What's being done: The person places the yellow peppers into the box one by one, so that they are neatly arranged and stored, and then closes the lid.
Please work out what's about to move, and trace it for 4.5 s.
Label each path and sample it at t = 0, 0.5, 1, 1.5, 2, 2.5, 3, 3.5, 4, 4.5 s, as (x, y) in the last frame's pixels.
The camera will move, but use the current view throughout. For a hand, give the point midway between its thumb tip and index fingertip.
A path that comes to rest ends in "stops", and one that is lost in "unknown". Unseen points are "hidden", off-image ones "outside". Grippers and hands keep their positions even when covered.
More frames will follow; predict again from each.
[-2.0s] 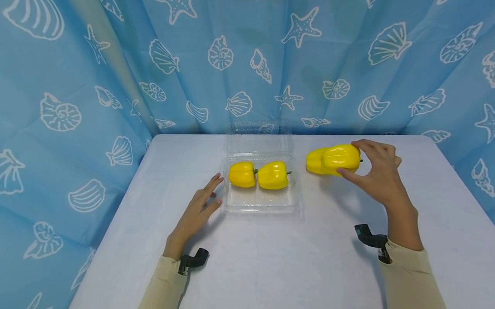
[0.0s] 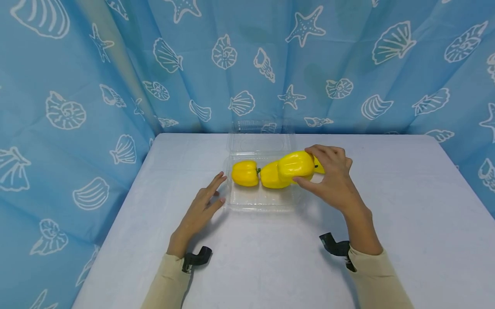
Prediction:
yellow bell pepper: (296, 167) (286, 169) (276, 171) (264, 175) (253, 180) (247, 185) (243, 188) stops
right hand: (302, 165) (292, 167) (282, 169) (269, 174) (259, 178) (252, 182) (249, 184) (249, 185) stops

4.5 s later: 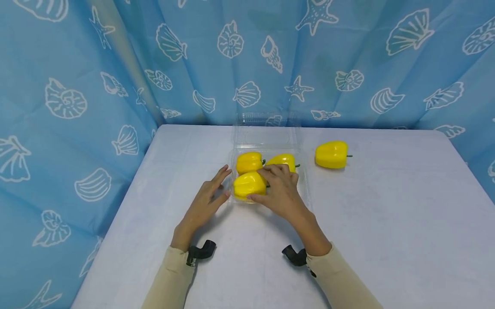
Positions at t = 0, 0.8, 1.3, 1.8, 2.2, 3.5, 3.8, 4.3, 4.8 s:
right hand: (256, 182) (267, 172) (287, 163) (305, 154) (318, 152) (336, 149) stops

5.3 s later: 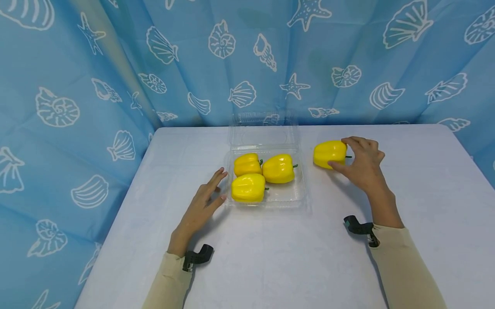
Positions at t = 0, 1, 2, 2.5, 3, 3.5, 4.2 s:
yellow bell pepper: (329, 154) (332, 151) (323, 156) (313, 161) (299, 169) (290, 176) (286, 180)
right hand: (336, 152) (340, 150) (330, 155) (321, 160) (307, 167) (299, 173) (294, 178)

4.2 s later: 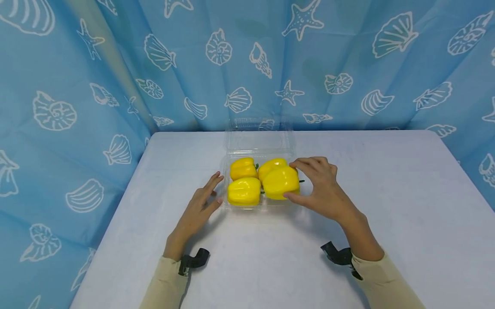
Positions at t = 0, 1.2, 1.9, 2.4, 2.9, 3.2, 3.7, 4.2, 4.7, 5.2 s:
right hand: (289, 181) (287, 184) (286, 184) (286, 185) (285, 188) (284, 188) (287, 188) (296, 174) (303, 156) (302, 150)

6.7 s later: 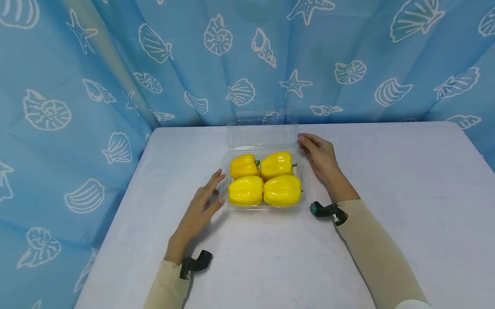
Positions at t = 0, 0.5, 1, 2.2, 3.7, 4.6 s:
clear plastic box with hinged lid: (264, 166) (264, 166) (264, 166) (263, 165) (263, 171) (264, 176)
right hand: (301, 137) (301, 137) (302, 135) (305, 135) (307, 145) (308, 152)

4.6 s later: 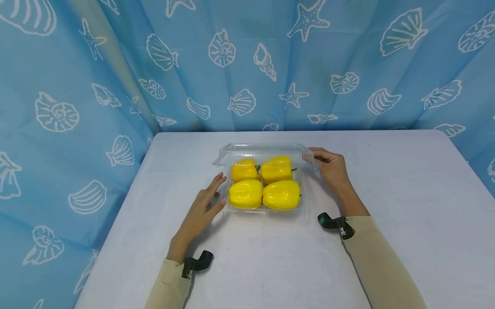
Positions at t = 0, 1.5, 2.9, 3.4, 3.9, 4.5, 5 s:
right hand: (306, 155) (307, 161) (316, 193) (310, 206) (308, 210) (307, 209) (313, 188)

